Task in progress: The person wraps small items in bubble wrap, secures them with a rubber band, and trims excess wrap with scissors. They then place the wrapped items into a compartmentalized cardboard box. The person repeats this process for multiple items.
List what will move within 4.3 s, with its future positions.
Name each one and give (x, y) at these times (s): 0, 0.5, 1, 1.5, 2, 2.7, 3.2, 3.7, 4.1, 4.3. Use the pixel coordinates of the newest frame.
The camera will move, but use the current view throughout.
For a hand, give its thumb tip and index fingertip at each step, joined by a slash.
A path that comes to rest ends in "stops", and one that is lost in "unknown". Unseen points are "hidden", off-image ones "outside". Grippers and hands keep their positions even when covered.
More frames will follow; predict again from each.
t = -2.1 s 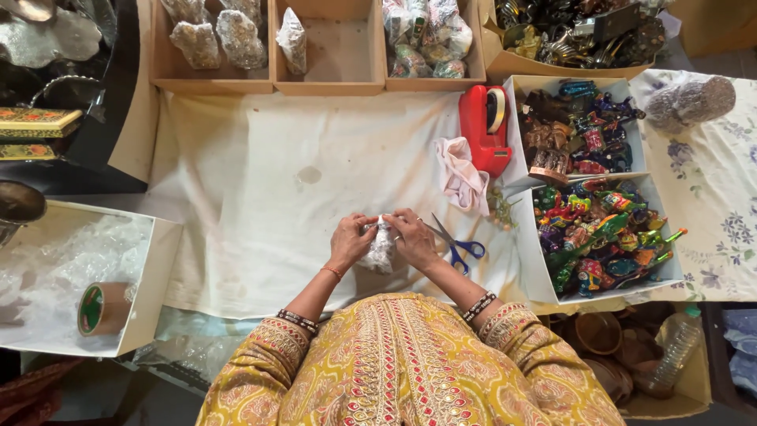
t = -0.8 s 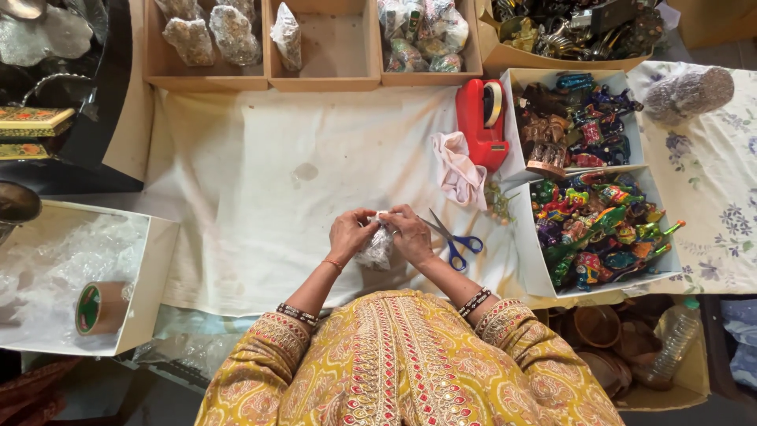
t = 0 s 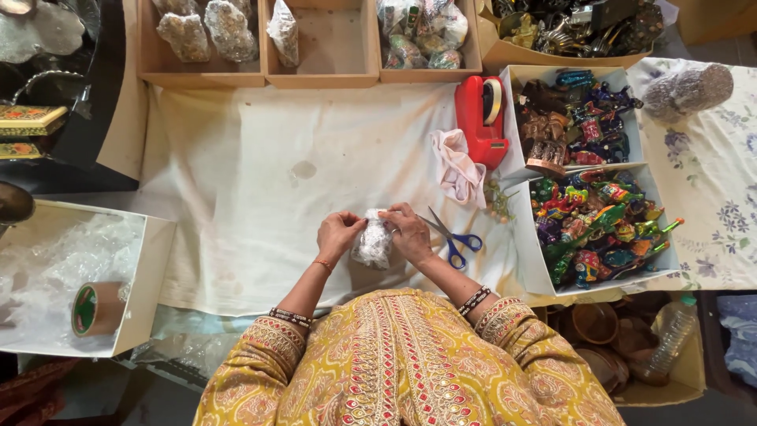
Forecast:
small bubble-wrapped figurine: (373, 239) (372, 240) (376, 242) (377, 242) (382, 228) (383, 223) (382, 223) (379, 223) (375, 222) (368, 217)
left hand: (365, 222)/(359, 224) (369, 224)/(369, 205) (370, 221)/(373, 217) (375, 221)/(361, 219) (381, 211)/(374, 210) (386, 211)/(378, 213) (387, 211)/(378, 212) (379, 205)/(373, 212) (374, 204)/(371, 210) (363, 202)/(365, 210)
right hand: (391, 226)/(379, 213) (391, 226)/(378, 215) (391, 225)/(379, 213) (388, 226)/(386, 211) (391, 218)/(396, 203) (402, 207)/(400, 203) (397, 213)/(403, 204) (400, 224)/(389, 201) (392, 221)/(384, 202) (396, 217)/(399, 198)

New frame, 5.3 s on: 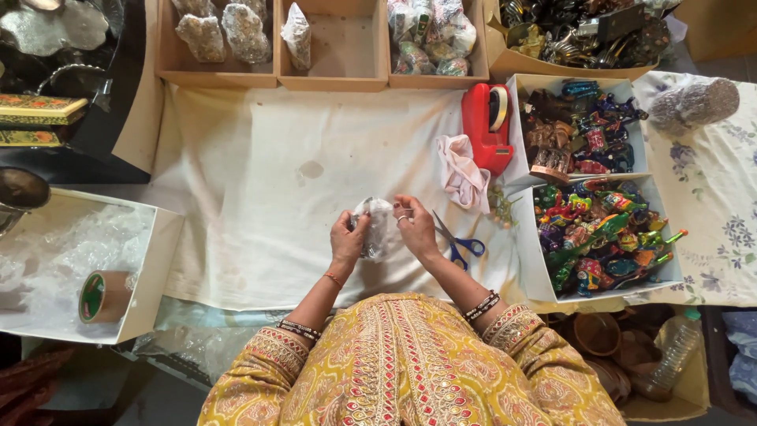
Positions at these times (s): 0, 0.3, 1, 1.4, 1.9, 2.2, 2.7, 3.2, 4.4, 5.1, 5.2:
small bubble-wrapped figurine: (374, 228) (376, 229) (370, 211) (365, 214) stops
blue-handled scissors: (454, 243) (454, 243) (454, 243) (450, 238) (455, 241) (453, 241) (446, 238) (391, 212) (377, 206) (431, 209) (437, 216)
scrap of clear bubble wrap: hidden hidden hidden hidden hidden hidden hidden hidden (364, 193) (262, 182) (256, 184)
left hand: (367, 215)/(361, 223) (375, 217)/(371, 222) (365, 203)/(351, 206) (371, 196)/(366, 167) (372, 187)/(372, 184) (364, 187)/(366, 184) (371, 190)/(373, 189) (366, 188)/(370, 190) (364, 186)/(366, 183) (263, 184)/(256, 176) (247, 194)/(241, 186)
right hand: (394, 205)/(396, 198) (394, 212)/(394, 212) (399, 218)/(397, 213) (445, 254)/(451, 236) (465, 260)/(464, 238) (461, 265)/(466, 239) (448, 262)/(458, 240) (391, 237)/(397, 209) (381, 225)/(381, 205) (433, 229)/(446, 209) (445, 236)/(455, 218)

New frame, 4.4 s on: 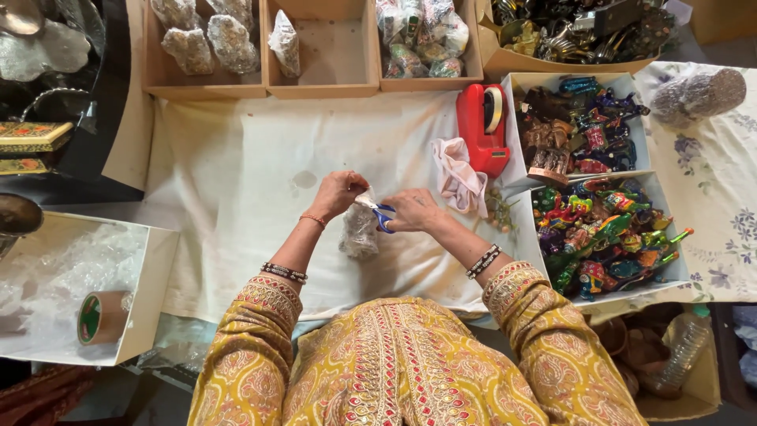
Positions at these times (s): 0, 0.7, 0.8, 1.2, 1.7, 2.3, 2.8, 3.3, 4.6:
small bubble-wrapped figurine: (360, 230) (360, 230) (360, 230) (360, 230) (360, 230) (366, 236) (368, 242) (372, 240) (362, 220)
blue-handled scissors: (376, 209) (432, 211) (439, 217) (457, 229) stops
scrap of clear bubble wrap: (364, 195) (262, 188) (256, 191) (231, 201) (217, 193) stops
left hand: (364, 188)/(366, 185) (263, 191)/(256, 182) (248, 201)/(241, 193) (235, 200)/(231, 189) (347, 205)/(345, 208) (360, 221)/(353, 215) (366, 220)/(365, 216) (374, 216)/(373, 212) (361, 220)/(356, 225)
right hand: (382, 227)/(382, 206) (435, 228)/(448, 208) (447, 235)/(458, 217) (472, 243)/(476, 231) (427, 230)/(438, 228) (387, 227)/(385, 221) (384, 221)/(383, 214) (388, 214)/(391, 199) (370, 251)/(381, 217)

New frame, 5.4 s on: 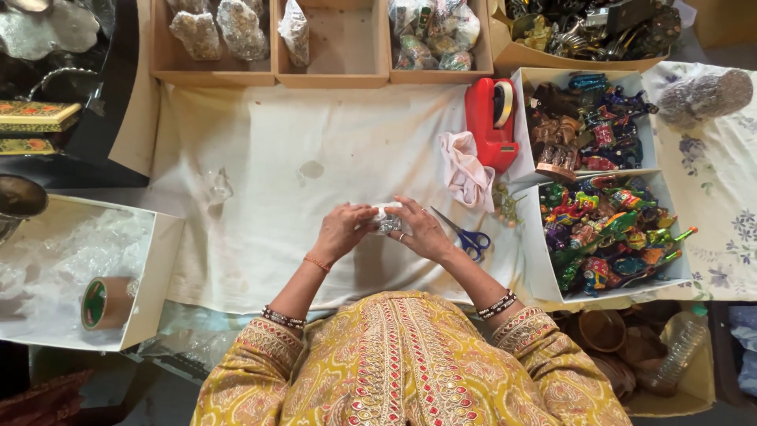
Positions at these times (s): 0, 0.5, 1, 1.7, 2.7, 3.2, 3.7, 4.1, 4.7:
strip of clear tape: hidden hidden hidden (509, 130) (505, 155) (488, 168) (381, 214) (375, 216) (376, 219)
right hand: (391, 235)/(388, 208) (462, 182)/(455, 174) (510, 134)/(511, 135) (508, 134)/(506, 135) (503, 155)/(504, 157) (489, 166)/(489, 167) (380, 214)/(379, 218) (376, 217)/(380, 221) (376, 228)/(387, 225)

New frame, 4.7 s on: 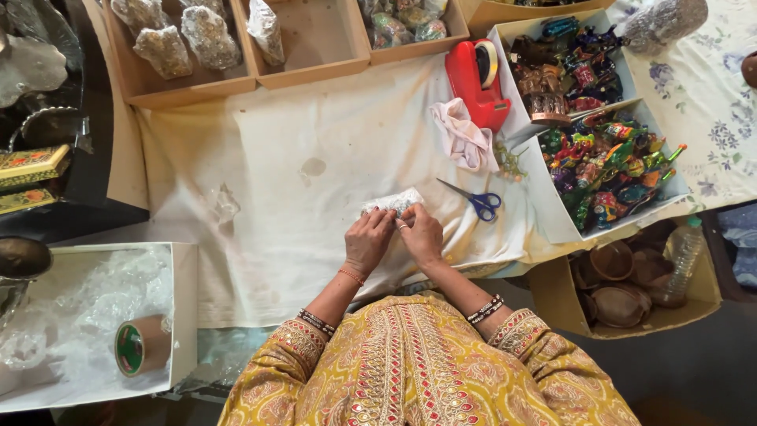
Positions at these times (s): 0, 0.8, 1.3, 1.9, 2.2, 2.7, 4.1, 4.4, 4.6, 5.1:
left hand: (393, 223)/(393, 212) (392, 218)/(392, 204) (388, 218)/(390, 202) (389, 219)/(392, 201) (383, 221)/(390, 206) (354, 250)/(344, 228) (383, 229)/(382, 216) stops
right hand: (397, 221)/(407, 216) (400, 217)/(408, 208) (424, 221)/(428, 206) (403, 224)/(396, 192) (405, 217)/(392, 191) (398, 215)/(392, 189) (406, 211)/(403, 187) (418, 196)/(411, 185) (411, 198)/(408, 191) (400, 229)/(403, 197)

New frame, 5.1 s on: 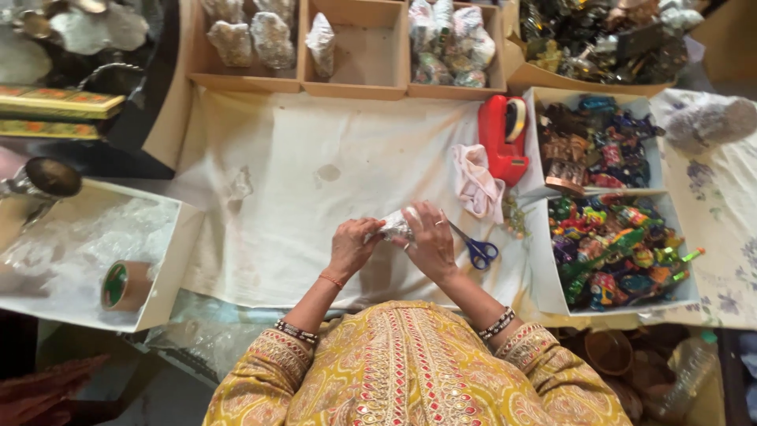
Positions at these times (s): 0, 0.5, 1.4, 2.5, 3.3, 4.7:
small bubble-wrapped figurine: (393, 227) (384, 221) (347, 220) (237, 32) (229, 40) (396, 220)
left hand: (383, 236)/(384, 225) (375, 244)/(348, 204) (368, 228)/(346, 217) (262, 45)/(226, 30) (252, 53)/(224, 32) (403, 233)/(392, 205)
right hand: (395, 240)/(405, 210) (398, 240)/(400, 212) (363, 252)/(368, 217) (376, 231)/(379, 200) (377, 224)/(379, 196) (412, 198)/(401, 218)

